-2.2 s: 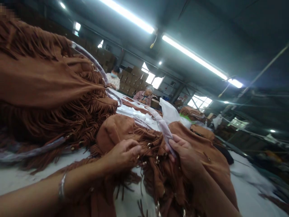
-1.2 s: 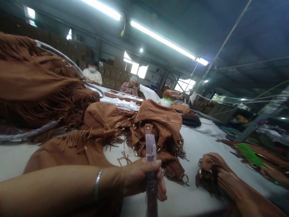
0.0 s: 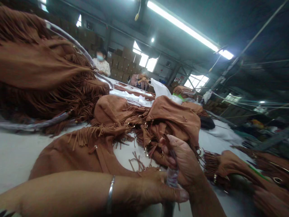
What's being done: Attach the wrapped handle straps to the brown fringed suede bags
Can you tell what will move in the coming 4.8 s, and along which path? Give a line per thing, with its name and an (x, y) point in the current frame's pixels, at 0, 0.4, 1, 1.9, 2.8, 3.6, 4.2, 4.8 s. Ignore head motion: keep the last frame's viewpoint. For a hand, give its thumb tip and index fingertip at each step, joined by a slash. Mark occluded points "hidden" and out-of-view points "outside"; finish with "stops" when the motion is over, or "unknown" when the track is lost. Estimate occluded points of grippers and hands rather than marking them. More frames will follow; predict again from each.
plastic-wrapped handle strap: (171, 190) (179, 196) (187, 152) (152, 150) (145, 152) (146, 162) (142, 149) (144, 156)
brown fringed suede bag: (90, 169) (90, 169) (95, 184) (106, 180) (102, 179) (91, 191) (90, 176) (94, 176)
right hand: (165, 135)/(163, 142) (161, 140)/(161, 149) (147, 145)/(150, 148) (147, 137)/(145, 138) (133, 143)/(136, 143) (129, 142)/(133, 146) (130, 132)/(132, 137) (133, 131)/(136, 138)

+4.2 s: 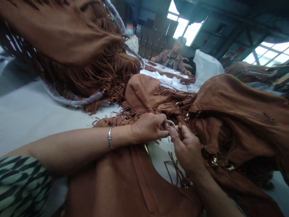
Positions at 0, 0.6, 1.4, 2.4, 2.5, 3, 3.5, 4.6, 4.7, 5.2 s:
plastic-wrapped handle strap: (192, 160) (197, 173) (188, 177) (213, 196) (214, 198) (213, 195) (215, 199) (212, 199) (212, 199) (202, 195)
brown fringed suede bag: (124, 184) (128, 183) (130, 209) (134, 213) (134, 212) (134, 212) (132, 212) stops
left hand: (169, 132)/(165, 127) (172, 140)/(169, 135) (170, 146)/(169, 138) (175, 156)/(166, 144) (173, 155)/(165, 143) (173, 156)/(166, 145) (173, 154)/(166, 146) (168, 150)/(164, 142) (167, 152)/(163, 145) (163, 159)/(161, 152)
right hand: (172, 128)/(174, 136) (179, 128)/(178, 138) (179, 142)/(179, 145) (184, 154)/(185, 161) (183, 158)/(186, 166) (179, 161)/(182, 169) (187, 158)/(185, 164) (183, 159)/(175, 149) (183, 162)/(178, 156) (172, 167)/(176, 162)

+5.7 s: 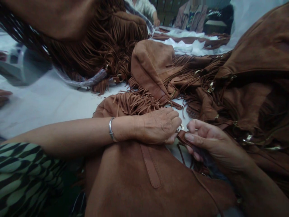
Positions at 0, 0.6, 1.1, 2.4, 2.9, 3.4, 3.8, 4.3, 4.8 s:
plastic-wrapped handle strap: (216, 170) (220, 167) (217, 164) (251, 171) (256, 143) (277, 116) (269, 109) (248, 106) (262, 129)
brown fringed suede bag: (144, 178) (141, 176) (141, 173) (141, 164) (140, 166) (152, 151) (152, 151) (152, 151) (164, 155)
left hand: (175, 133)/(174, 128) (176, 132)/(171, 126) (175, 127)/(170, 127) (188, 121)/(189, 114) (244, 102)/(227, 99) (260, 114)/(223, 123) (258, 142)/(248, 153) (214, 139)/(216, 141) (253, 149)/(233, 148)
right hand: (183, 135)/(191, 132) (189, 127)/(186, 125) (187, 132)/(180, 122) (204, 128)/(204, 107) (267, 174)/(258, 163) (272, 120)/(263, 132) (257, 120)/(246, 127) (210, 152)/(196, 143) outside

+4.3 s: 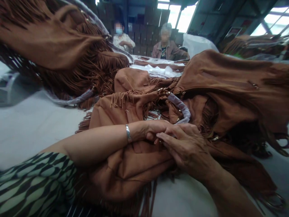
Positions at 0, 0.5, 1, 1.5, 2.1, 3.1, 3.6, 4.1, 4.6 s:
plastic-wrapped handle strap: (184, 110) (194, 124) (202, 134) (193, 133) (200, 128) (190, 131) (196, 132) (192, 131) (182, 128)
brown fringed suede bag: (126, 151) (134, 151) (131, 158) (128, 151) (129, 148) (126, 155) (132, 145) (137, 136) (118, 153)
left hand: (175, 137)/(175, 137) (191, 138)/(183, 140) (193, 165)/(186, 154) (178, 141)/(186, 133) (177, 129)/(187, 141) (181, 143)/(183, 149) unknown
right hand: (166, 143)/(157, 139) (226, 114)/(221, 125) (217, 123)/(213, 132) (207, 122)/(203, 136) (197, 124)/(190, 127) (184, 133)/(186, 142) (179, 147)/(175, 147) (177, 141)/(177, 146) (176, 134)/(176, 139)

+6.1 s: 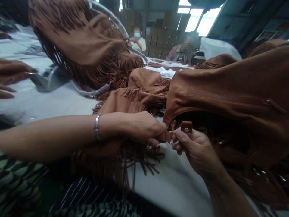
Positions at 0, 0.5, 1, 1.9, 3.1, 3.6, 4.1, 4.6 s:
plastic-wrapped handle strap: (184, 131) (176, 132) (175, 128) (183, 126) (182, 131) (182, 130) (185, 126) (189, 130)
brown fringed suede bag: (124, 130) (122, 119) (125, 117) (125, 121) (122, 119) (124, 119) (124, 121) (127, 124)
left hand: (159, 145)/(158, 135) (160, 136)/(161, 130) (163, 129)/(164, 124) (162, 119)/(174, 122) (161, 118)/(173, 125) (160, 111)/(166, 124) (166, 117)/(164, 131) (173, 135)/(163, 142)
right hand: (174, 129)/(175, 135) (170, 122)/(168, 130) (166, 125)/(168, 134) (179, 121)/(178, 125) (182, 119)/(178, 128) (183, 119)/(175, 128) (173, 135)/(175, 145) (168, 143)/(176, 155)

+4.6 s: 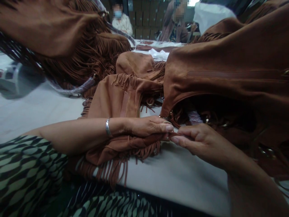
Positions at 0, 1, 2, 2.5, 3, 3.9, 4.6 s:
plastic-wrapped handle strap: (195, 119) (189, 120) (184, 115) (182, 115) (179, 114) stops
brown fringed suede bag: (122, 124) (119, 122) (119, 119) stops
left hand: (177, 129)/(167, 138) (174, 122)/(161, 134) (168, 110)/(163, 121) (167, 111)/(163, 120) (166, 110)/(163, 120) (166, 111)/(162, 120) (169, 113)/(160, 123)
right hand: (172, 138)/(183, 149) (166, 136)/(167, 142) (169, 125)/(168, 135) (167, 124)/(165, 131) (165, 123)/(165, 132) (165, 121)/(166, 130) (165, 124)/(169, 134)

